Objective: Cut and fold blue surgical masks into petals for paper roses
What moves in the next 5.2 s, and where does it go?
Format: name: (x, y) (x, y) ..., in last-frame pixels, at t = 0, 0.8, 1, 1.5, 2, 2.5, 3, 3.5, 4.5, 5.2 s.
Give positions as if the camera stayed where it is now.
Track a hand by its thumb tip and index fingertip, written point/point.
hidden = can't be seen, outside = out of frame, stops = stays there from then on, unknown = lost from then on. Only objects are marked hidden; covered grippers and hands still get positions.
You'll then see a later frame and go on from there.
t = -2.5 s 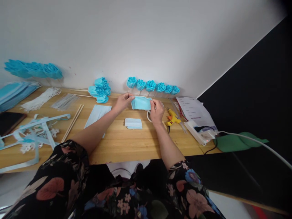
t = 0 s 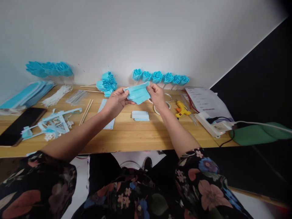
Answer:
light blue mask fabric piece: (138, 93) (130, 100) (137, 96) (133, 92) (128, 97) (133, 102) (134, 102) (132, 97) stops
left hand: (131, 89)/(130, 93) (121, 99)/(118, 103) (121, 98)/(117, 101) (129, 88)/(136, 96) (125, 93)/(125, 93) (133, 98)/(133, 98) (133, 96)/(132, 98) (128, 93)/(127, 96) (130, 93)/(128, 97) (131, 98)/(131, 99)
right hand: (147, 85)/(148, 91) (139, 93)/(142, 98) (145, 91)/(145, 96) (134, 99)/(130, 99) (131, 104)/(125, 105) (135, 98)/(135, 98) (135, 98)/(134, 94) (137, 96)/(136, 95) (138, 96)/(138, 98) (133, 100)/(133, 98)

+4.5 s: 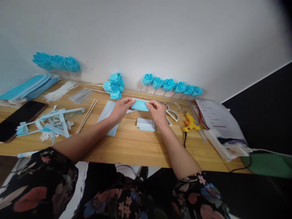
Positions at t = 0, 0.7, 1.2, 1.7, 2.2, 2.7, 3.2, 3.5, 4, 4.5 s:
left hand: (138, 100)/(136, 103) (139, 105)/(139, 106) (139, 104)/(137, 106) (138, 102)/(135, 103) (142, 106)/(139, 108) (140, 107)/(138, 109) stops
right hand: (146, 103)/(146, 106) (140, 108)/(140, 105) (143, 108)/(144, 96) (144, 107)/(145, 95) (141, 107)/(141, 102) (146, 103)/(145, 105) stops

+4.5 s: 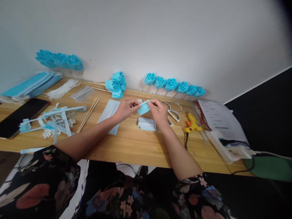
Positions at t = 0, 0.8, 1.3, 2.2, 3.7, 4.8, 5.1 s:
light blue mask fabric piece: (144, 108) (144, 108) (141, 109) (139, 103) (146, 107) (140, 102) (139, 102)
left hand: (141, 106)/(140, 108) (141, 105)/(140, 107) (141, 106)/(140, 109) (138, 100)/(135, 101) (142, 107)/(142, 105) (140, 100)/(136, 101) (142, 106)/(140, 100)
right hand: (148, 102)/(147, 104) (148, 102)/(147, 104) (141, 107)/(141, 104) (144, 107)/(144, 98) (151, 101)/(150, 103) (145, 107)/(145, 97) (144, 108)/(144, 97)

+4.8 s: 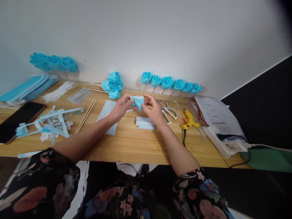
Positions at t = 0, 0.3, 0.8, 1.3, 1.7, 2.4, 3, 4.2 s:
light blue mask fabric piece: (137, 102) (136, 102) (136, 105) (128, 97) (126, 95) (121, 92) (125, 94) (130, 97)
white-handled scissors: (167, 111) (167, 111) (167, 111) (164, 111) (164, 109) (144, 115) (143, 115) (144, 113)
left hand: (137, 99)/(132, 100) (139, 105)/(137, 99) (141, 107)/(136, 106) (133, 98)/(130, 97) (129, 94)/(126, 94) (124, 90)/(121, 91) (127, 93)/(124, 94) (134, 95)/(131, 98)
right hand: (142, 106)/(142, 96) (141, 107)/(140, 97) (142, 106)/(140, 96) (164, 110)/(164, 106) (162, 113)/(164, 106) (144, 110)/(135, 116) (141, 111)/(133, 116) (147, 106)/(137, 113)

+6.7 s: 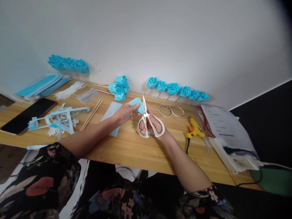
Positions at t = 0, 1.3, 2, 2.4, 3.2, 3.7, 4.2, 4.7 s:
light blue mask fabric piece: (137, 105) (134, 103) (138, 108) (138, 108) (135, 103) (142, 109) (161, 105) (145, 115)
white-handled scissors: (147, 118) (146, 118) (148, 118) (148, 117) (166, 113) (174, 118) stops
left hand: (142, 104)/(142, 107) (138, 99)/(138, 103) (143, 107)/(143, 109) (143, 106)/(143, 109) (138, 100)/(136, 102) (144, 107)/(143, 109) (144, 107)/(141, 112) (145, 106)/(144, 115)
right hand: (150, 113)/(137, 110) (150, 113)/(137, 111) (150, 113)/(139, 109) (151, 112)/(140, 108) (165, 113)/(164, 111) (141, 112)/(144, 115) (157, 106)/(155, 109) (152, 112)/(144, 111)

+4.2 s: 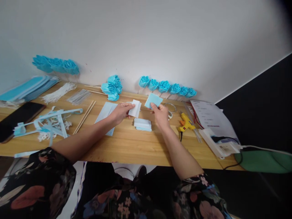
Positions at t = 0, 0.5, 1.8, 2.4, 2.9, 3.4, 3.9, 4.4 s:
light blue mask fabric piece: (154, 102) (139, 112) (138, 112) (139, 111) (139, 113) (146, 106) (138, 113) (140, 113)
right hand: (150, 103)/(149, 106) (146, 109)/(138, 109) (141, 109)/(142, 110) (143, 107)/(146, 112) (143, 108)/(143, 110) (153, 103)/(152, 104) (142, 109)/(143, 110) (143, 108)/(143, 106)

